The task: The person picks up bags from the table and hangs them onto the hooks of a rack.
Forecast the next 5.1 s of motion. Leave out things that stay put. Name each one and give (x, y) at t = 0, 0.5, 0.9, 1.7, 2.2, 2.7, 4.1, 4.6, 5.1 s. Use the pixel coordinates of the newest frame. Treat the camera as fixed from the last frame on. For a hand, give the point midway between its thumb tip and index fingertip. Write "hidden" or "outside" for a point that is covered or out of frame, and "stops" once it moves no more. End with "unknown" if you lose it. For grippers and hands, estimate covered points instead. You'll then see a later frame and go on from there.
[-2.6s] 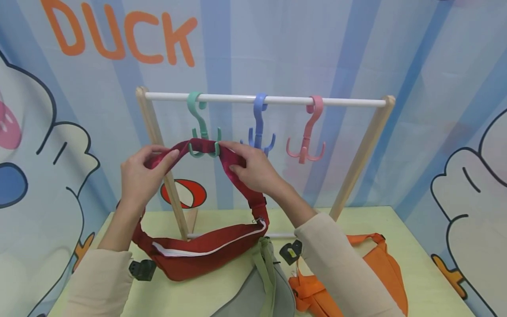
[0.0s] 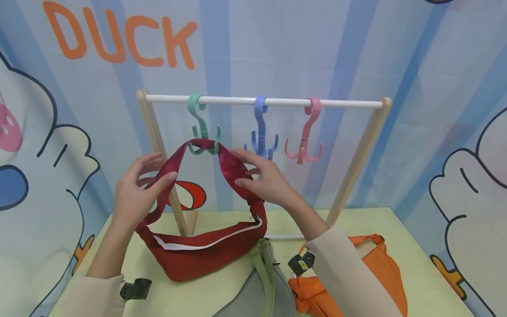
left hand: (175, 163) (175, 172) (178, 180) (184, 193) (190, 201) (195, 208) (215, 248) (217, 263) (221, 286)
right hand: (235, 166) (239, 172) (242, 178) (250, 188) (253, 197) (254, 209) (260, 238) (262, 249) (261, 264)

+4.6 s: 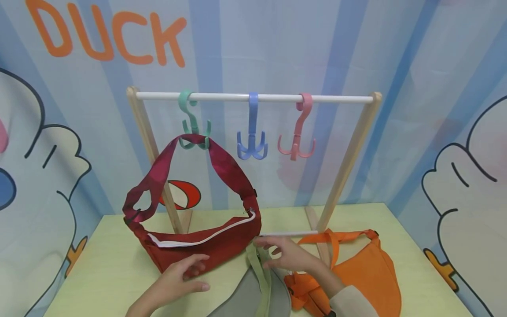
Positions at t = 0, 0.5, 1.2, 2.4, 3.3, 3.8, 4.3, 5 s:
left hand: (213, 261) (217, 284) (223, 313) outside (218, 309) (215, 297) (212, 288) (209, 278)
right hand: (257, 246) (256, 261) (260, 286) (263, 286) (263, 280) (264, 276) (268, 268) (270, 256)

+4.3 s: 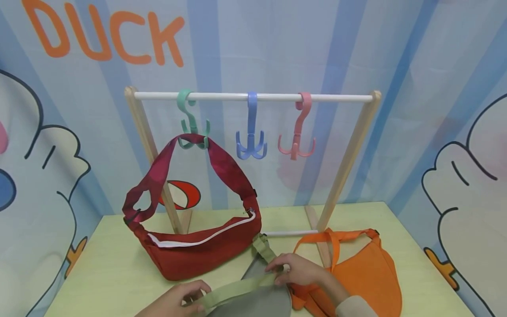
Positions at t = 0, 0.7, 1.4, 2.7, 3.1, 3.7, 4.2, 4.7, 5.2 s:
gray bag with green strap: (253, 301) (252, 300) (248, 298) (242, 296) (239, 295) (236, 293) stops
left hand: (212, 288) (209, 278) (203, 267) (203, 245) (203, 239) (203, 232) (203, 226) (203, 220) (201, 215)
right hand: (268, 268) (270, 256) (269, 247) (269, 224) (271, 221) (272, 215) (273, 211) (273, 206) (273, 203)

